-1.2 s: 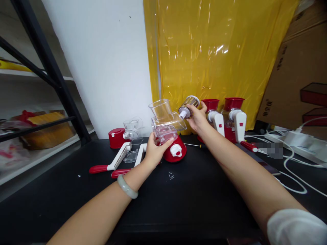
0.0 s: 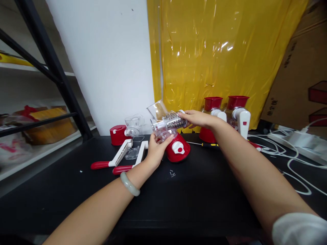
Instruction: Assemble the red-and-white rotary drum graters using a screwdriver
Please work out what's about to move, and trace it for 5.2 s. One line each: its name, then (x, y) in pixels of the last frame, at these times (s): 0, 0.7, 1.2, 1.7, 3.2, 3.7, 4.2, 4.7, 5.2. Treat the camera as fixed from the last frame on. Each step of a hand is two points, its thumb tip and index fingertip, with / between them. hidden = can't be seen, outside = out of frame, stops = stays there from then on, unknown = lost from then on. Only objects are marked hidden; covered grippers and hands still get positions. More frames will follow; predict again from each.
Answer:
red grater base with clear housing: (171, 134) (172, 135) (173, 136) (175, 136) (181, 140) stops
perforated metal grater drum: (174, 120) (175, 123) (178, 125) (176, 125) (182, 128) stops
white crank handle with red grip: (139, 157) (139, 157) (139, 157) (139, 157) (140, 162) (143, 152) (151, 139) (153, 131) (158, 134)
left hand: (172, 135)/(162, 130) (174, 138)/(163, 131) (177, 142)/(165, 130) (173, 138)/(158, 118) (150, 146)/(141, 139) (147, 142)/(144, 137) (152, 132)/(147, 119) (153, 132)/(151, 120) (159, 135)/(155, 122)
right hand: (175, 116)/(179, 119) (178, 113)/(181, 117) (178, 115)/(183, 120) (178, 114)/(180, 119) (193, 126)/(191, 128) (188, 132)/(190, 125) (188, 132)/(189, 126) stops

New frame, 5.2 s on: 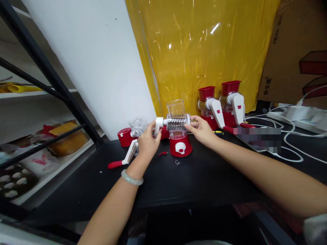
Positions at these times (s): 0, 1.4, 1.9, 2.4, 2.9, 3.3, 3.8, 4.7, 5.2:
white crank handle with red grip: (157, 130) (159, 133) (157, 138) (157, 110) (157, 128) (165, 136) (159, 116) (161, 138) (161, 138)
red food pusher cup: (165, 134) (165, 134) (165, 134) (165, 134) (165, 134) (165, 134) (165, 134) (159, 131) (157, 130)
left hand: (160, 131)/(155, 121) (162, 134)/(158, 120) (146, 153)/(147, 154) (149, 99)/(148, 99) (149, 130)/(149, 131) (149, 146)/(154, 149) (150, 112)/(149, 112) (158, 131)/(160, 129) (154, 130)/(156, 129)
right hand: (183, 125)/(186, 121) (183, 126)/(186, 125) (188, 119)/(186, 113) (188, 120)/(185, 114) (195, 117)/(188, 114) stops

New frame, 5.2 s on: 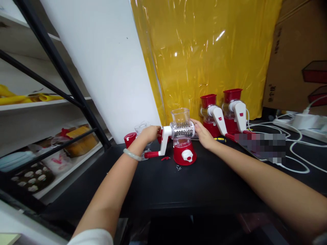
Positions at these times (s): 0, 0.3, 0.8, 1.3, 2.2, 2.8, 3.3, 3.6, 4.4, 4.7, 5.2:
white crank handle with red grip: (164, 142) (164, 142) (164, 142) (164, 142) (164, 142) (164, 142) (164, 142) (164, 142) (164, 142) (163, 143) (172, 145)
red food pusher cup: (160, 135) (156, 92) (173, 102) (175, 103) (174, 104) (166, 96) (177, 92) (173, 101) (178, 115) (176, 115) (180, 113)
left hand: (158, 135)/(159, 134) (149, 96)/(150, 94) (167, 103)/(166, 102) (175, 108)/(168, 97) (173, 108)/(170, 97) (176, 107)/(164, 83) (170, 101)/(160, 78) (175, 103)/(165, 84) (183, 115)/(179, 103) (178, 129)/(181, 112) (178, 125)/(178, 115)
right hand: (194, 125)/(188, 120) (197, 108)/(193, 100) (170, 96)/(169, 90) (172, 100)/(177, 94) (171, 103)/(175, 92) (167, 98)/(167, 87) (188, 75)/(177, 82) (176, 86)/(176, 96) (169, 107)/(175, 107) (169, 122)/(175, 112) (178, 118)/(176, 103)

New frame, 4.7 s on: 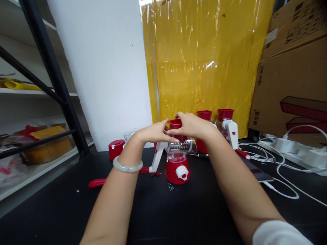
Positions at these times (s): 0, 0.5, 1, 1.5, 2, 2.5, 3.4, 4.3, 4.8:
red grater base with clear housing: (178, 157) (181, 153) (180, 150) (184, 140) (188, 132) (190, 133) (188, 137) stops
white crank handle with red grip: (157, 157) (166, 160) (185, 156) (196, 143) (190, 137) (193, 137) (191, 140) stops
white crank handle with red grip: (101, 182) (101, 182) (101, 182) (101, 182) (101, 182) (101, 182) hidden (119, 172) (119, 167)
red food pusher cup: (176, 127) (180, 125) (179, 124) (186, 114) (188, 109) (189, 114) (186, 116) stops
left hand: (178, 142)/(181, 125) (178, 138)/(177, 127) (173, 141)/(171, 123) (186, 152)/(182, 127) (191, 141)/(186, 132) unknown
right hand: (168, 134)/(174, 123) (177, 130)/(175, 114) (181, 124)/(179, 111) (190, 109)/(191, 105) (187, 108)/(190, 103) (189, 114)/(189, 111) (183, 121)/(193, 113) (180, 131)/(190, 120) (176, 117)/(188, 101)

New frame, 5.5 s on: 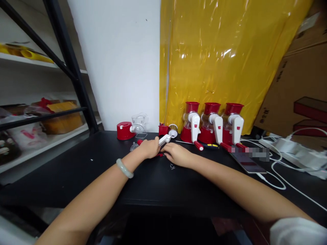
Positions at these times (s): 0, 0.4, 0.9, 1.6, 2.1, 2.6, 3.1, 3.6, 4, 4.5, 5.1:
white crank handle with red grip: (161, 142) (158, 138) (157, 125) (168, 139) (169, 140) (171, 142) (172, 144) stops
small red latch lever: (161, 154) (167, 150) (176, 143) (175, 140) (176, 140) (177, 141) (177, 144) stops
white plastic cover strip: hidden (161, 145) (175, 152) (175, 152) (175, 152) (175, 152) (175, 152) (175, 152) (175, 152) hidden hidden
left hand: (161, 148)/(158, 144) (162, 144)/(154, 141) (159, 130)/(157, 126) (171, 138)/(172, 140) (171, 141)/(173, 142) (173, 144)/(175, 143) (174, 146)/(177, 145) (175, 146)/(177, 146) stops
right hand: (166, 155)/(161, 155) (162, 156)/(159, 159) (174, 146)/(173, 145) (177, 143)/(175, 141) (177, 143)/(176, 141) (177, 143)/(176, 142) (176, 144)/(179, 142) (175, 146)/(180, 141) (174, 148)/(179, 143) (174, 147)/(185, 132) (174, 148)/(184, 128)

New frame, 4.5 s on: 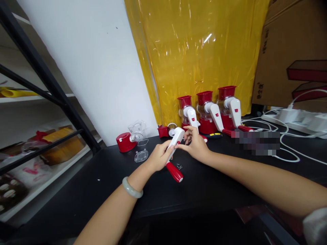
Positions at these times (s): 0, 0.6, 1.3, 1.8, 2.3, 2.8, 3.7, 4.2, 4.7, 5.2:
small red latch lever: (179, 143) (179, 144) hidden hidden (174, 138) (172, 138) (172, 138) (172, 137) hidden hidden
small metal screw: hidden hidden hidden hidden hidden hidden (178, 160) (178, 146) stops
left hand: (175, 146)/(177, 147) (175, 147)/(178, 147) (174, 144)/(179, 146) (165, 137)/(177, 151) (169, 147)/(175, 148) (169, 149)/(167, 145) (171, 149)/(168, 145) (171, 149)/(169, 145) (175, 151)/(172, 146) (175, 152)/(173, 147)
right hand: (176, 146)/(184, 129) (175, 148)/(180, 125) (176, 147)/(179, 129) (178, 142)/(179, 128) (180, 140)/(181, 128) (182, 174)/(181, 168) (178, 162)/(180, 161) (177, 146)/(182, 146) stops

